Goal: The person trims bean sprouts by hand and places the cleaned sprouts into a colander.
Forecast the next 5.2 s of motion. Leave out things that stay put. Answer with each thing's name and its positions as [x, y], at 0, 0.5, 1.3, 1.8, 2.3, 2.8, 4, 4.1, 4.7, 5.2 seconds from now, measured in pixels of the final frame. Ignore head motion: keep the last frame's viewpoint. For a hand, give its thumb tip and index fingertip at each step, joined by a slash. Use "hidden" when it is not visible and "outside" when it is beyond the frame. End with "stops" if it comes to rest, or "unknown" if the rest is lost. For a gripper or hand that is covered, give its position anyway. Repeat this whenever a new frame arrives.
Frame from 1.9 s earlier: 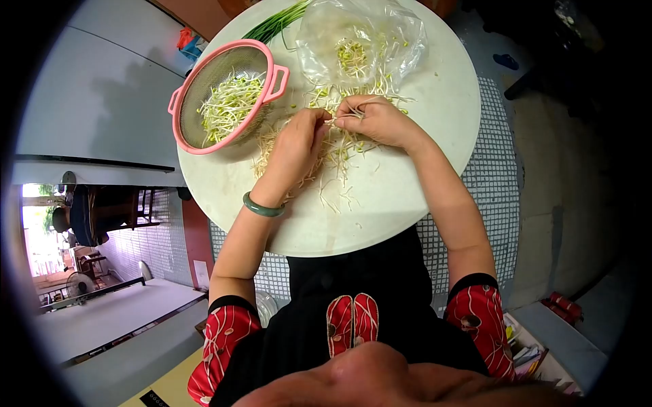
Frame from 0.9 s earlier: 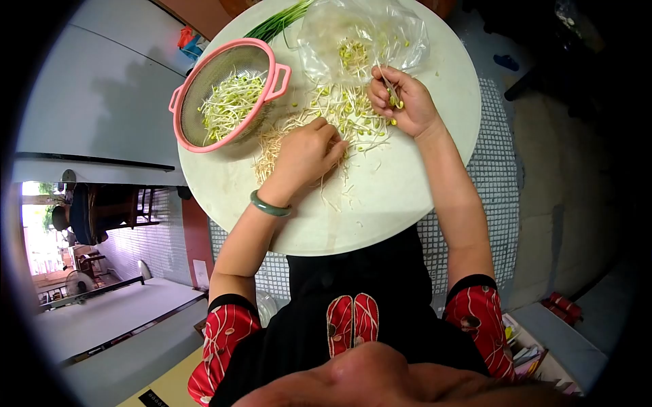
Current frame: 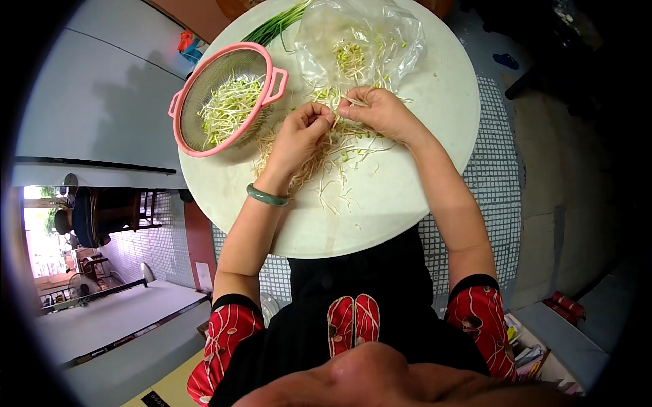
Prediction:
small bunch of bean sprouts: [356, 103] [357, 100] [355, 102] [355, 103] [350, 113] [347, 111] [321, 125] [315, 123] [202, 91] hidden
left hand: [332, 116]/[332, 117] [333, 119]/[335, 119] [336, 119]/[337, 107] [329, 117]/[322, 94] [332, 120]/[315, 89] [319, 112]/[312, 91] [306, 129]/[316, 117] [297, 128]/[312, 118] [306, 134]/[318, 130] [314, 148]/[321, 140]
right hand: [338, 108]/[340, 108] [342, 103]/[342, 108] [340, 108]/[339, 113] [341, 107]/[342, 110] [336, 121]/[336, 121] [334, 119]/[334, 119] [310, 132]/[312, 131] [307, 130]/[309, 131] [202, 98]/[206, 87] [214, 57]/[218, 66]

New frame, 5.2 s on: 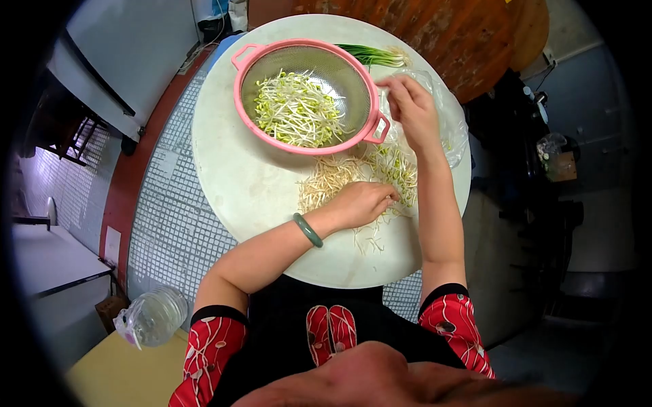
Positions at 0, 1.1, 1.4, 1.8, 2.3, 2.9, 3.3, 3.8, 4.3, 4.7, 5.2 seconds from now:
small bunch of bean sprouts: hidden hidden [410, 168] [424, 199] [410, 217] [405, 214] [401, 217] stops
left hand: [389, 202]/[392, 197] [391, 210]/[397, 205] [390, 206]/[394, 202] [390, 197]/[395, 192] [398, 187]/[400, 168] [404, 200]/[403, 201] [402, 199]/[401, 200] [401, 197]/[401, 198] [401, 202]/[402, 203] [403, 203]/[402, 208] [403, 207]/[403, 213]
right hand: [390, 81]/[376, 86] [398, 162]/[409, 164] [407, 165]/[411, 170] [425, 185]/[423, 188] [410, 204]/[407, 205] [404, 207]/[400, 211] [402, 210]/[399, 213] [396, 219]/[394, 222] [398, 217]/[391, 219] [400, 216]/[394, 215] [414, 210]/[411, 209]

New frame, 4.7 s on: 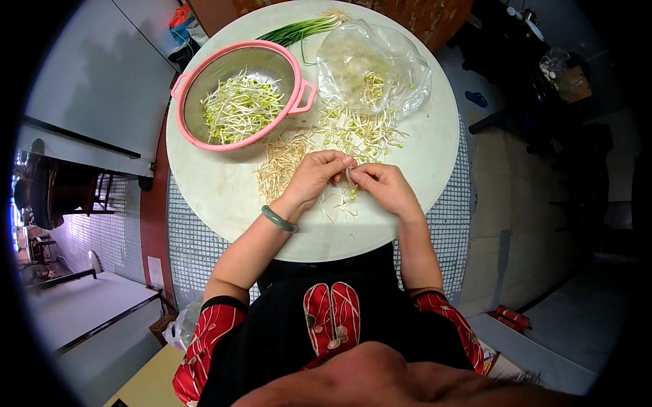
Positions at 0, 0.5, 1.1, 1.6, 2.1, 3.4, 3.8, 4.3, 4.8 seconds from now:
small bunch of bean sprouts: [349, 177] [348, 177] [342, 180] [340, 182] [295, 163] [311, 167] [289, 163] [284, 165] [308, 165]
left hand: [350, 160]/[354, 165] [352, 165]/[357, 171] [353, 172]/[358, 174] [350, 174]/[357, 177] [293, 137]/[303, 138] [329, 156]/[328, 162] [301, 144]/[309, 147] [286, 138]/[293, 146] [330, 156]/[331, 154]
right hand: [354, 175]/[351, 174] [360, 164]/[359, 164] [358, 167]/[358, 165] [356, 173]/[362, 170] [333, 184]/[341, 179] [339, 157]/[341, 152] [341, 180]/[341, 175] [332, 164]/[333, 160] [336, 159]/[332, 161]

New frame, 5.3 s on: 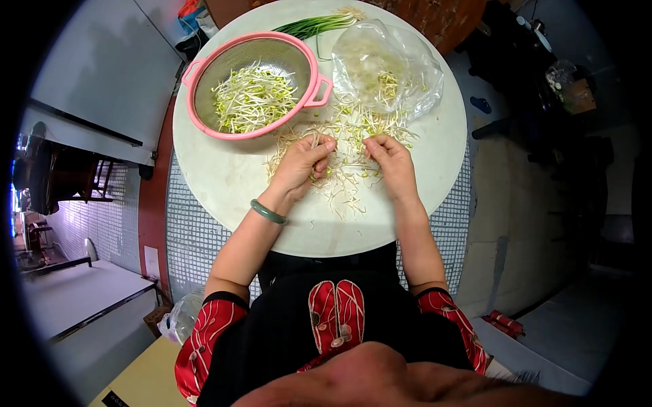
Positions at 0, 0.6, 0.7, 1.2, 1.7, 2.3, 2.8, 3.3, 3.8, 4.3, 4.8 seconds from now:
small bunch of bean sprouts: [314, 156] [321, 157] [316, 155] [310, 149] [303, 144] hidden hidden hidden hidden hidden hidden
small bunch of bean sprouts: hidden hidden hidden hidden hidden hidden hidden [343, 145] [327, 141] [340, 154] [335, 154]
left hand: [332, 143]/[332, 147] [340, 149]/[343, 151] [335, 145]/[336, 147] [330, 139]/[330, 140] [320, 136]/[322, 131] [267, 91]/[265, 76] [341, 143]/[344, 136] [337, 130]/[346, 131] [322, 132]/[326, 126] [343, 143]/[353, 142] [338, 141]/[347, 140]
right hand: [368, 143]/[364, 145] [346, 156]/[351, 151] [348, 160]/[352, 153] [348, 160]/[353, 152] [350, 156]/[350, 152] [368, 129]/[370, 123] [374, 127]/[376, 126] [356, 158]/[357, 153] [370, 140]/[374, 138] [369, 143]/[373, 144] [350, 165]/[352, 162]

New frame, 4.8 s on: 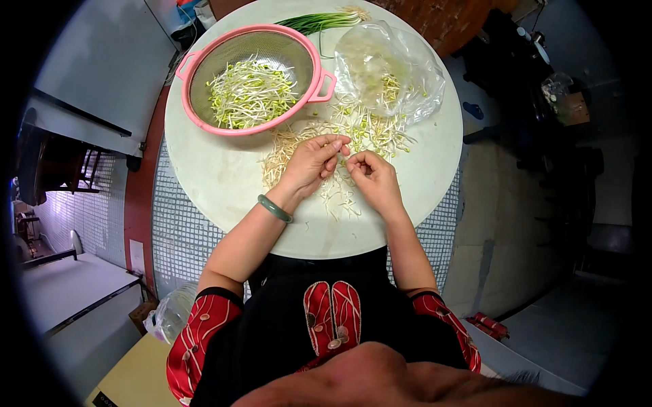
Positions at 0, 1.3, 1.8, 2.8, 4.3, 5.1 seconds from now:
small bunch of bean sprouts: [334, 155] [322, 154] [326, 157] [316, 149] [322, 142] hidden
left hand: [338, 142]/[348, 141] [318, 130]/[325, 136] [335, 139]/[343, 135] [318, 130]/[332, 131] [329, 134]/[331, 132] [321, 125]/[325, 113]
right hand: [349, 168]/[351, 165] [371, 138]/[377, 138] [365, 151]/[366, 150] [344, 171]/[347, 169] [349, 153]/[348, 155] [374, 131]/[376, 132]

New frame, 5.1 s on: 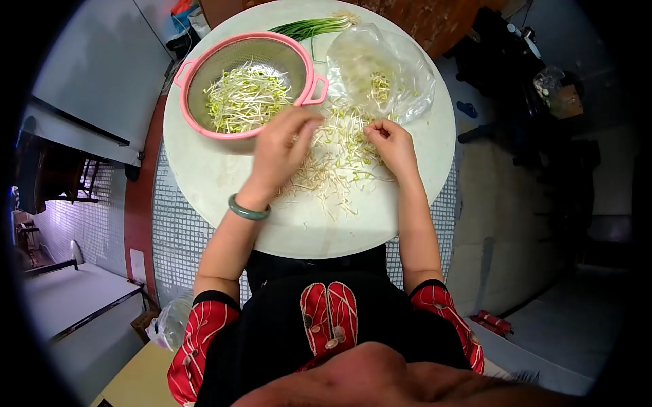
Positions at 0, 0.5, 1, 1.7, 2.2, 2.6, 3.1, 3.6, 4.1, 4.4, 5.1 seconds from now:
small bunch of bean sprouts: hidden [351, 150] [342, 163] [317, 129] [327, 130] [315, 121] [313, 128] [311, 124] [325, 131] [311, 125] [325, 134]
left hand: [315, 126]/[318, 114] [354, 136]/[356, 140] [351, 154]/[351, 158] [323, 122]/[320, 126] [336, 133]/[340, 132] [322, 122]/[324, 126] [317, 120]/[321, 120] [320, 125]/[325, 123] [338, 131]/[341, 132] [326, 124]/[331, 126] [340, 137]/[341, 143]
right hand: [367, 131]/[369, 132] [357, 152]/[356, 152] [366, 145]/[368, 140] [348, 137]/[358, 139] [347, 148]/[348, 148] [338, 155]/[338, 156] [339, 160]/[341, 156] [354, 125]/[361, 122] [340, 143]/[342, 143] [334, 161]/[333, 158] [351, 139]/[353, 134]

